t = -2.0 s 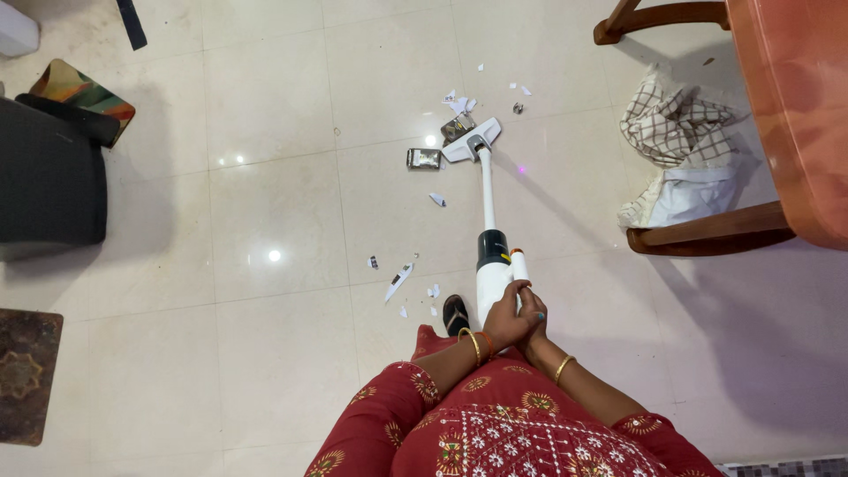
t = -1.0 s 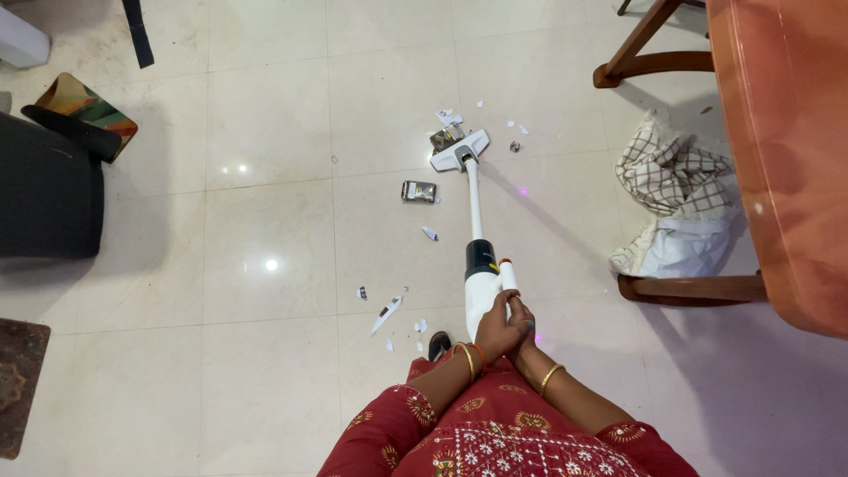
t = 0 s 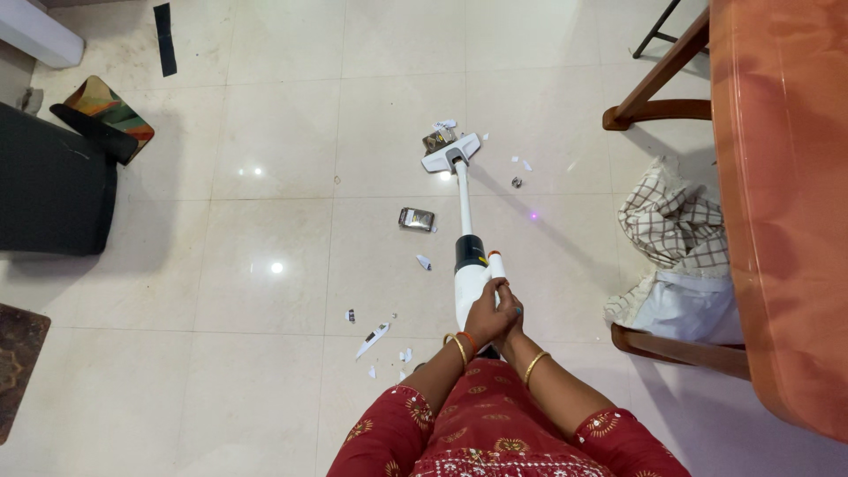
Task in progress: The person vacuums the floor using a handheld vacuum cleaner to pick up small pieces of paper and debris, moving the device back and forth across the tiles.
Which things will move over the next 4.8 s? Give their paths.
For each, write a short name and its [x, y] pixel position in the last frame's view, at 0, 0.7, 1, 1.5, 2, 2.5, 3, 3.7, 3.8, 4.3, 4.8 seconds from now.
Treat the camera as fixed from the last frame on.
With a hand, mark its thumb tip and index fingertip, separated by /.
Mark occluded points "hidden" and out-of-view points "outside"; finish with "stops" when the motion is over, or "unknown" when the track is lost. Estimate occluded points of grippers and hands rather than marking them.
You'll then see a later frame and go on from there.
white stick vacuum cleaner: [469, 250] [467, 299] [465, 323] [468, 346] [481, 330] [516, 289] [535, 270] [540, 243] [536, 235] [514, 198] [494, 172]
small dark printed box: [439, 139] [440, 138] [440, 138] [440, 138] [440, 138] [440, 138] [440, 138] [440, 138] [440, 138] [440, 138] [426, 116]
left hand: [516, 310]/[503, 280] [504, 381]/[498, 342] [500, 410]/[495, 370] [500, 442]/[501, 400] [512, 420]/[513, 381] [556, 368]/[548, 334] [587, 338]/[572, 307] [597, 301]/[580, 274] [594, 293]/[577, 268] [569, 250]/[552, 229] [543, 218]/[527, 202]
right hand: [505, 285]/[489, 300] [490, 350]/[493, 343] [484, 379]/[490, 367] [503, 405]/[488, 391] [516, 382]/[499, 375] [547, 333]/[538, 330] [571, 309]/[555, 313] [581, 280]/[565, 288] [577, 274]/[563, 283] [552, 238]/[541, 249] [528, 216]/[521, 225]

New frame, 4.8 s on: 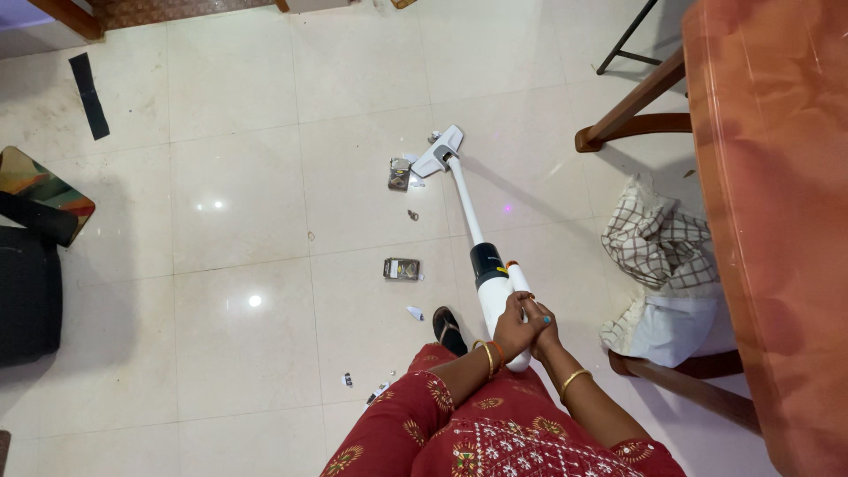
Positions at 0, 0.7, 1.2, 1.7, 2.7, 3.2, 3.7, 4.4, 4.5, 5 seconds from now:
white stick vacuum cleaner: [485, 257] [462, 227] [459, 238] [451, 224] [480, 220] [499, 197] [506, 188] [475, 235] [476, 251] [492, 317]
small dark printed box: [399, 175] [384, 162] [381, 174] stops
left hand: [547, 319]/[526, 294] [508, 276]/[488, 256] [508, 294]/[488, 272] [494, 271]/[473, 251] [534, 259]/[506, 243] [561, 224]/[527, 217] [573, 212]/[537, 208] [524, 270]/[491, 267] [524, 288]/[491, 285] [540, 361]/[512, 362]
right hand: [526, 299]/[519, 303] [491, 265]/[489, 272] [493, 278]/[487, 285] [479, 260]/[477, 270] [511, 251]/[509, 261] [530, 222]/[528, 231] [544, 214]/[538, 220] [498, 270]/[494, 274] [498, 286]/[496, 291] [509, 356]/[506, 360]

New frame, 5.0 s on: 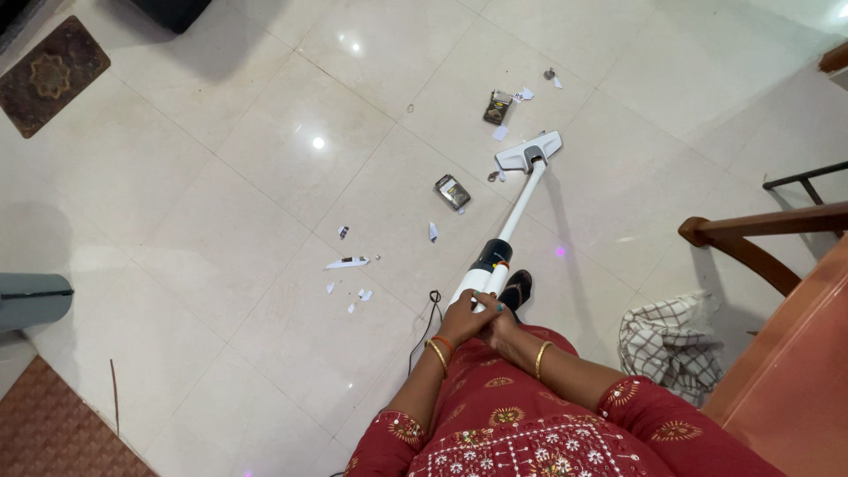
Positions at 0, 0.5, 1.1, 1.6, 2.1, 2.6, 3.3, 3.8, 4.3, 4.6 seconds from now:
white stick vacuum cleaner: [494, 253] [485, 286] [515, 274] [534, 226] [542, 220] [532, 270] [512, 324] [491, 358] [490, 334] [489, 314]
small dark printed box: [497, 107] [497, 107] [497, 107] [530, 92] [493, 98] stops
small dark box with white label: [453, 192] [453, 192] [453, 192] [453, 192] [453, 192] [453, 192] [453, 192] [457, 233] [449, 214] [439, 193]
left hand: [501, 308]/[477, 298] [491, 339]/[472, 337] [513, 316]/[518, 347] [556, 260]/[555, 296] [575, 253]/[573, 290] [545, 308]/[541, 341] [520, 369]/[512, 390] [493, 412]/[501, 438] [507, 383]/[519, 410] [512, 360]/[523, 385]
right hand: [479, 293]/[473, 297] [472, 328]/[465, 333] [506, 319]/[500, 328] [542, 266]/[533, 274] [556, 263]/[547, 271] [529, 310]/[527, 321] [506, 367]/[501, 368] [486, 413]/[482, 413] [499, 384]/[495, 388] [503, 366]/[501, 371]

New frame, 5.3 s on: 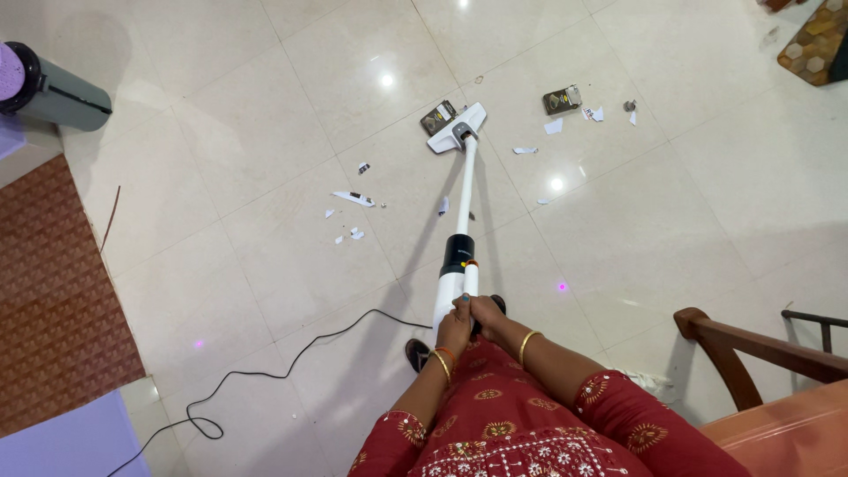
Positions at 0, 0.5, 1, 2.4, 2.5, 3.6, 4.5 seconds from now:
white stick vacuum cleaner: [458, 250] [460, 257] [447, 298] [404, 352] [403, 352] [461, 330] [507, 249]
left hand: [465, 295]/[471, 325] [476, 304]/[479, 335] [450, 345]/[454, 377] [392, 434]/[384, 432] [389, 438]/[382, 434] [448, 388]/[432, 396] [521, 299]/[502, 311]
right hand: [457, 300]/[455, 309] [466, 308]/[463, 317] [443, 345]/[439, 355] [381, 416]/[382, 411] [379, 418]/[381, 412] [434, 374]/[431, 379] [503, 294]/[494, 298]

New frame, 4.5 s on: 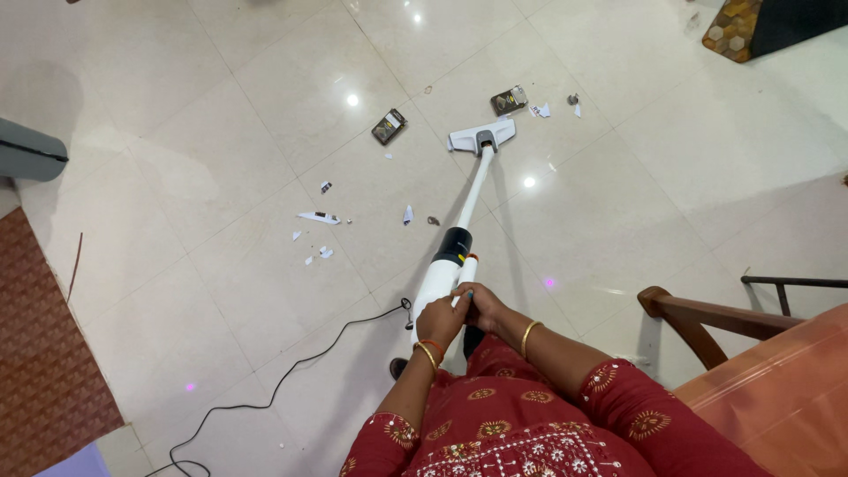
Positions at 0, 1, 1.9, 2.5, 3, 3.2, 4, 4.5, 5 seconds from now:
white stick vacuum cleaner: [453, 245] [439, 291] [431, 318] [441, 299] [480, 242] [492, 223] [509, 176] [513, 207] [522, 246]
small dark printed box: [509, 101] [509, 101] [509, 101] [509, 101] [509, 101] [509, 101] [534, 34] [500, 67] [500, 67]
left hand: [468, 292]/[455, 307] [443, 364]/[430, 373] [437, 383]/[426, 393] [449, 364]/[435, 372] [492, 298]/[475, 313] [508, 274]/[491, 294] [531, 220]/[515, 239] [532, 271]/[513, 283] [529, 307]/[512, 315]
right hand: [455, 290]/[450, 296] [430, 358]/[429, 358] [428, 373]/[426, 378] [437, 358]/[433, 362] [476, 297]/[469, 303] [489, 277]/[482, 285] [511, 226]/[503, 234] [511, 271]/[503, 279] [511, 302]/[502, 308]

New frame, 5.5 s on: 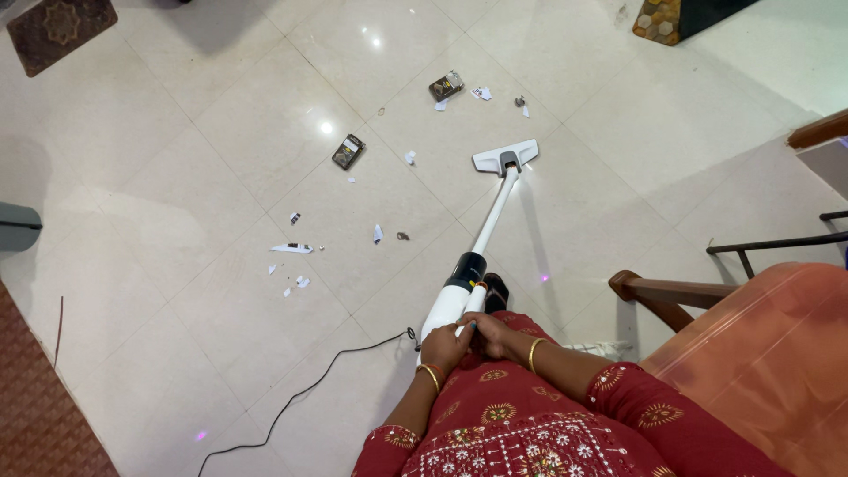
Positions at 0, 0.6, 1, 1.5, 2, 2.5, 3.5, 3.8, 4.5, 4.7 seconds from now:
white stick vacuum cleaner: [468, 268] [479, 229] [499, 189] [513, 164] [514, 151] [516, 186] [535, 190] [540, 149] [538, 96] [534, 81]
small dark printed box: [445, 86] [445, 86] [445, 86] [445, 86] [445, 86] [445, 86] [445, 86] [445, 86] [477, 8] [474, 2]
left hand: [473, 324]/[462, 337] [491, 278]/[476, 293] [516, 235]/[504, 258] [536, 205]/[523, 229] [541, 190]/[527, 214] [541, 229]/[529, 252] [557, 223]/[549, 254] [562, 179]/[560, 212] [572, 120]/[573, 152] [567, 97]/[566, 130]
right hand: [460, 321]/[457, 329] [476, 279]/[474, 286] [499, 241]/[496, 250] [520, 212]/[518, 223] [523, 197]/[520, 208] [523, 235]/[524, 246] [540, 230]/[543, 241] [546, 188]/[549, 200] [556, 133]/[553, 143] [549, 114]/[548, 125]

